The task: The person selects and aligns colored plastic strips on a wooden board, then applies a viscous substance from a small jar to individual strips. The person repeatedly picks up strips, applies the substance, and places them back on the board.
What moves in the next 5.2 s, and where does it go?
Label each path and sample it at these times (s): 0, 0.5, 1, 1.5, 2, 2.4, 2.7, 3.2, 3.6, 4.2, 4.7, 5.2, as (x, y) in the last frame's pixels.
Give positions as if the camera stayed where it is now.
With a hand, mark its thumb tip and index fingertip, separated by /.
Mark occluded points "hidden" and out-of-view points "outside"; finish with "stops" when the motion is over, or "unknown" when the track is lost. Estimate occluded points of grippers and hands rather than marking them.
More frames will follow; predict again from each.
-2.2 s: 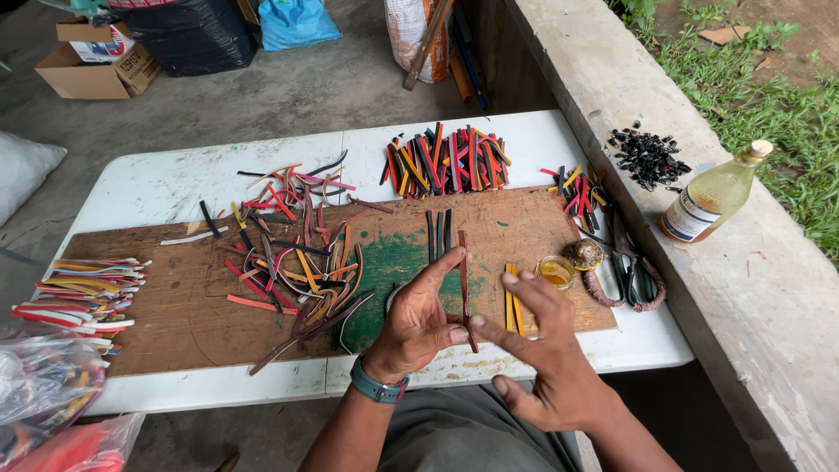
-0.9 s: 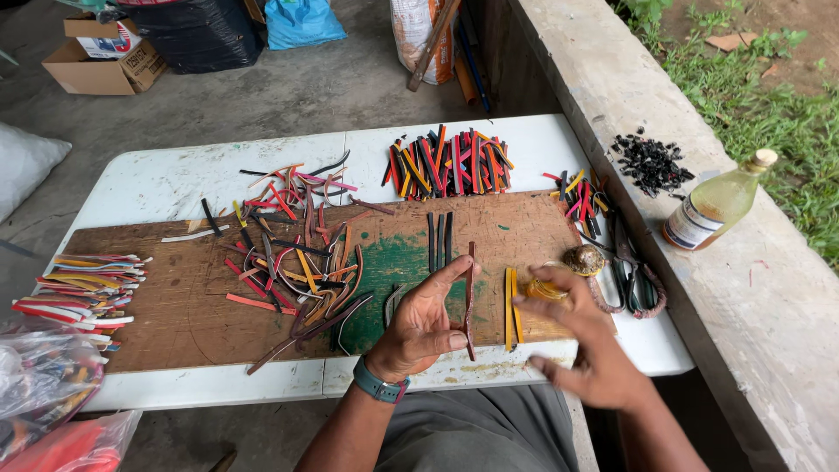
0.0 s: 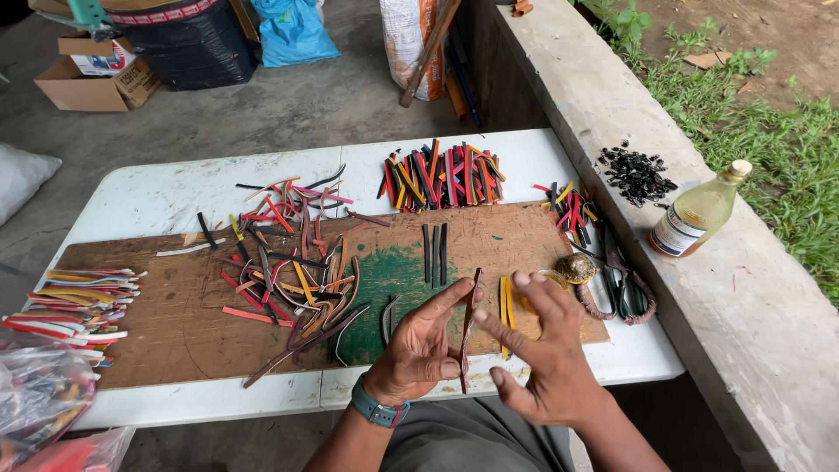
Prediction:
short reddish-brown strip: (468, 330) (482, 308) (498, 316) (494, 311) stops
long dark maroon strip: (333, 329) (333, 329) (333, 329) (333, 329) (329, 295) (327, 275) (326, 260) (344, 269) (356, 265) (445, 333) (448, 336) (462, 323)
left hand: (455, 365)/(471, 280) (483, 337)/(481, 276) (499, 331)/(499, 284) (494, 341)/(487, 269) (377, 296)/(371, 288) (327, 313)/(328, 311) (336, 286)/(330, 271) (356, 278)/(338, 255) (373, 286)/(368, 261) (448, 322)/(453, 290) (454, 324)/(459, 289) (452, 332)/(458, 295)
right hand: (492, 376)/(478, 322) outside/(770, 428) outside/(810, 439) (630, 430)/(721, 396) (566, 309)/(580, 267) (546, 303)/(546, 268) (539, 313)/(541, 283) (546, 314)/(546, 278) (554, 319)/(557, 286) (499, 356)/(483, 297) (486, 359)/(476, 303) (557, 299)/(552, 275)

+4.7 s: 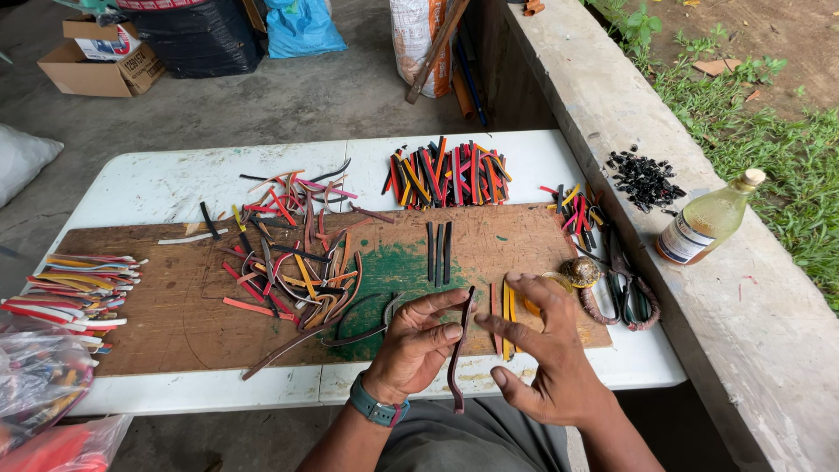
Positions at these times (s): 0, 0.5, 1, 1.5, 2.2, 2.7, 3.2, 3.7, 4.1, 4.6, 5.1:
long dark maroon strip: (458, 349) (474, 332) (473, 334) (484, 340) (480, 338) (470, 321) (492, 305) (493, 288) (490, 286) (495, 302) (489, 315)
left hand: (457, 330)/(463, 294) (455, 338)/(462, 300) (460, 345)/(470, 297) (463, 346)/(476, 297) (462, 336)/(472, 296) (453, 333)/(458, 298) (460, 345)/(465, 301) (459, 337)/(461, 298) (464, 323)/(463, 284) (468, 334)/(479, 283) (466, 336)/(473, 287)
right hand: (490, 368)/(482, 310) (563, 307)/(558, 282) (533, 353)/(515, 294) (515, 382)/(490, 316) (504, 392)/(483, 334) (545, 328)/(540, 288) (548, 312)/(551, 285) (559, 311)/(555, 276) (561, 340)/(557, 299) (508, 372)/(491, 309) (507, 388)/(485, 335)

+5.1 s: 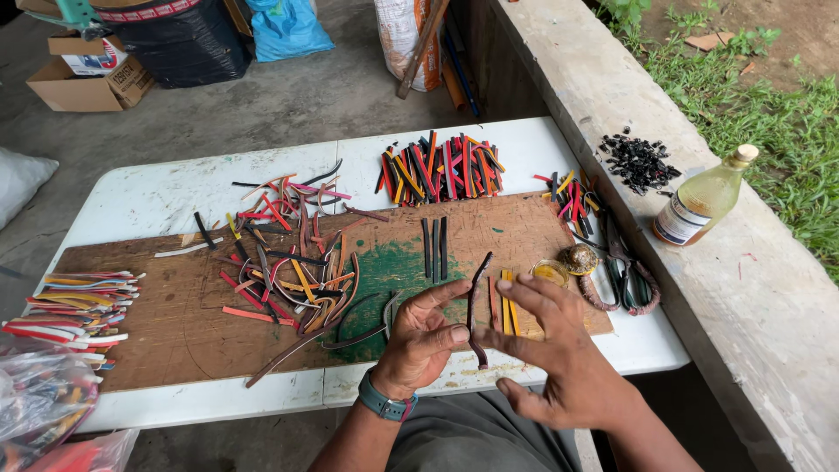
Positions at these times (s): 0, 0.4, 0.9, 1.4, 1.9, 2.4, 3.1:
long dark maroon strip: (471, 309) (461, 307) (459, 290) stops
left hand: (463, 334)/(468, 286) (454, 335)/(451, 306) (457, 323)/(451, 300) (465, 338)/(462, 280) stops
right hand: (506, 383)/(481, 332) (521, 364)/(514, 325) (555, 302)/(548, 279) (527, 379)/(495, 310) (502, 372)/(483, 313) (503, 381)/(482, 333) (508, 362)/(499, 309)

